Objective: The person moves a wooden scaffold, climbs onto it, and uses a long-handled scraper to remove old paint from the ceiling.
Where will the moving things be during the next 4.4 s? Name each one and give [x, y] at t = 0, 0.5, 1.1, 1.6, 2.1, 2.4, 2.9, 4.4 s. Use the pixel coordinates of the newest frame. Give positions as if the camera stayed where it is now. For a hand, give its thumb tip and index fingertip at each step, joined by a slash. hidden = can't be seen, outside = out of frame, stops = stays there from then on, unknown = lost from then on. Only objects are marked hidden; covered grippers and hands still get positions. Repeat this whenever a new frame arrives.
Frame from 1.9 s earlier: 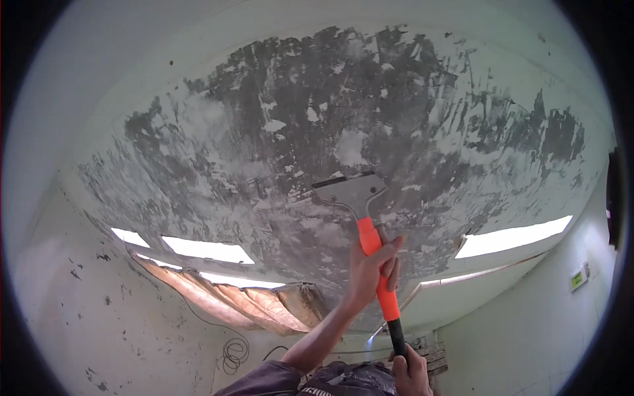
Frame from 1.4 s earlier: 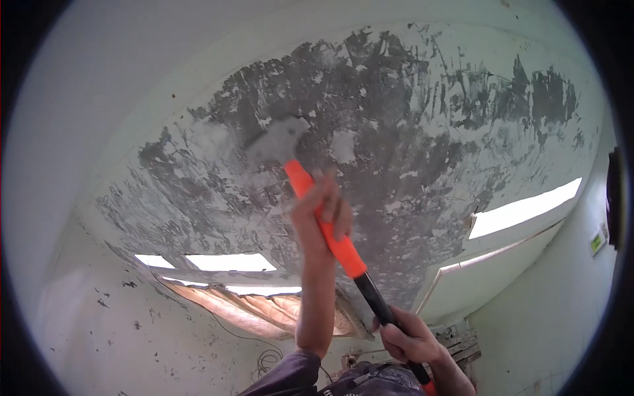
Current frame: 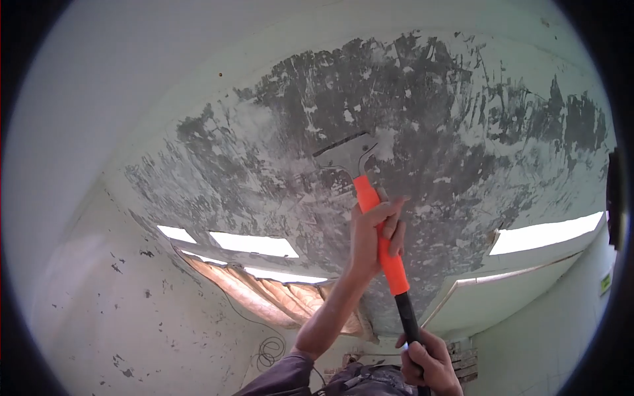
long-handled scraper with orange and black handle: [391, 265] [336, 248] [312, 252] [296, 237] [275, 222] [340, 275] [476, 284] [473, 273]
left hand: [388, 194]/[385, 201] [324, 187]/[316, 196] [278, 163]/[269, 185] [266, 152]/[262, 174] [256, 150]/[247, 169] [322, 207]/[315, 218] [504, 231]/[490, 239] [501, 206]/[484, 217]
right hand: [410, 340]/[398, 342] [370, 325]/[367, 324] [334, 317]/[331, 314] [329, 307]/[327, 308] [314, 298]/[313, 300] [369, 331]/[363, 331] [471, 341]/[451, 352] [471, 329]/[452, 346]

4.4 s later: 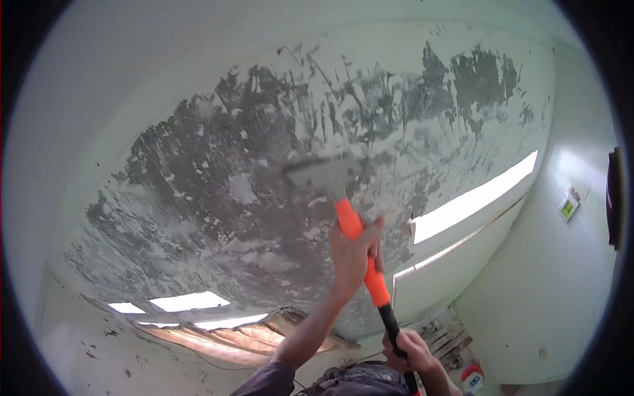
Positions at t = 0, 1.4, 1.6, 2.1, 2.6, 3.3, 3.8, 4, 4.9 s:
long-handled scraper with orange and black handle: [375, 283] [375, 286] [378, 260] [368, 265] [366, 269] [377, 247] [379, 268] [395, 246] [454, 202]
left hand: [381, 210]/[364, 227] [382, 218]/[365, 224] [381, 190]/[363, 196] [368, 199]/[352, 200] [367, 185]/[354, 191] [362, 162]/[350, 167] [369, 186]/[352, 187] [395, 168]/[379, 168] [443, 139]/[433, 145]
right hand: [402, 331]/[391, 350] [402, 331]/[392, 353] [407, 315]/[393, 343] [398, 325]/[386, 352] [402, 318]/[384, 347] [421, 302]/[405, 341] [418, 318]/[400, 350] [424, 301]/[405, 333] [485, 261]/[466, 302]

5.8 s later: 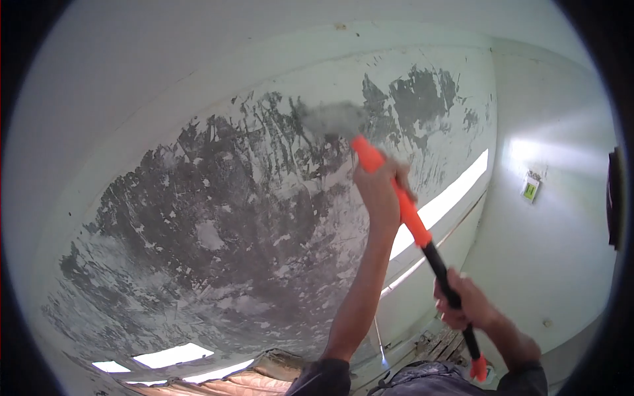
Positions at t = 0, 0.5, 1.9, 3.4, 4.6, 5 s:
long-handled scraper with orange and black handle: [417, 229] [431, 212] [425, 231] [430, 211] [445, 181] [448, 186]
left hand: [398, 163]/[392, 165] [411, 153]/[402, 154] [406, 173]/[393, 173] [421, 146]/[407, 147] [420, 126]/[412, 127] [422, 124]/[415, 126]
right hand: [452, 268]/[446, 304] [468, 250]/[464, 291] [462, 263]/[457, 300] [476, 338]/[471, 353] [510, 309]/[507, 330] [511, 306]/[509, 328]

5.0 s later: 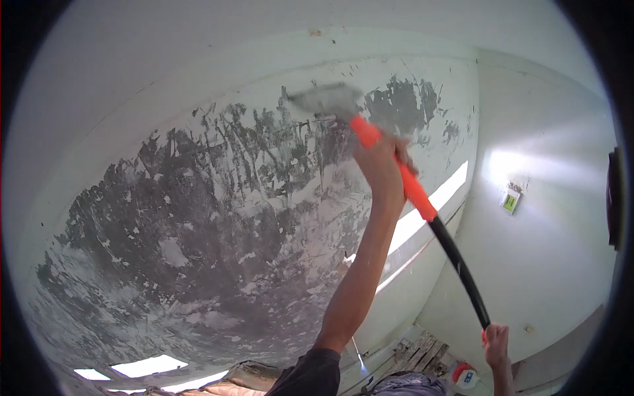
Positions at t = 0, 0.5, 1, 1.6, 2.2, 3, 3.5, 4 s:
long-handled scraper with orange and black handle: [423, 205] [436, 191] [434, 189] [407, 208] [399, 246] [384, 244] [397, 311] [416, 370]
left hand: [398, 140]/[390, 143] [411, 121]/[408, 126] [408, 132]/[399, 132] [378, 144]/[363, 148] [371, 186]/[358, 187] [364, 173]/[349, 173] [385, 305]/[380, 297] outside
right hand: [489, 322]/[487, 343] [508, 303]/[509, 323] [502, 309]/[501, 330] [487, 326]/[487, 343] [480, 343]/[480, 360] [461, 362]/[458, 375] [437, 362]/[444, 364] [412, 363]/[417, 361]

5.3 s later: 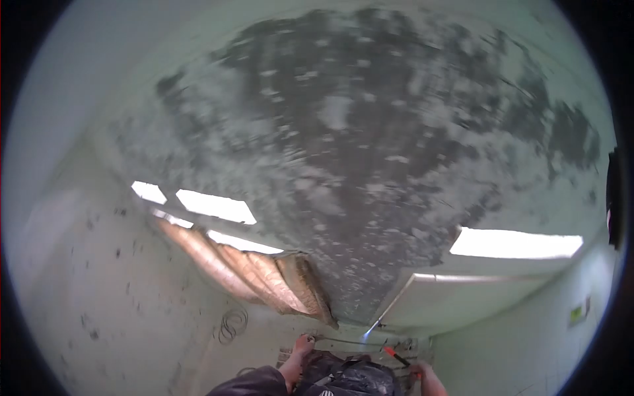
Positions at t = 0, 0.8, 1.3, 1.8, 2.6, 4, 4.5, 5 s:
long-handled scraper with orange and black handle: [402, 360] outside outside [471, 364] [474, 295] hidden [402, 264] [399, 271]
left hand: [314, 340]/[312, 338] [339, 335]/[338, 334] [332, 339]/[330, 340] [324, 335]/[323, 336] [350, 316]/[354, 317] unknown
right hand: [410, 371]/[411, 374] outside [410, 389]/[402, 393] [435, 379]/[426, 383] [447, 314]/[434, 310] unknown

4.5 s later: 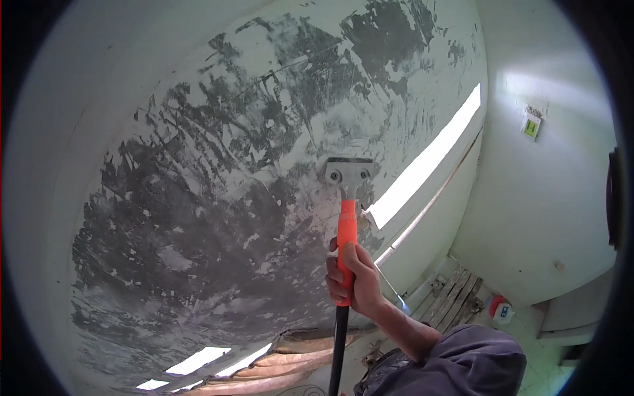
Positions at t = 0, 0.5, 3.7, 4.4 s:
long-handled scraper with orange and black handle: [344, 292] [348, 298] [333, 300] [369, 277]
left hand: [340, 395]/outside [339, 391]/outside outside [348, 376]/[342, 382]
right hand: [348, 247]/[331, 254] [354, 246]/[336, 255] [335, 247]/[313, 253] [356, 227]/[320, 230]

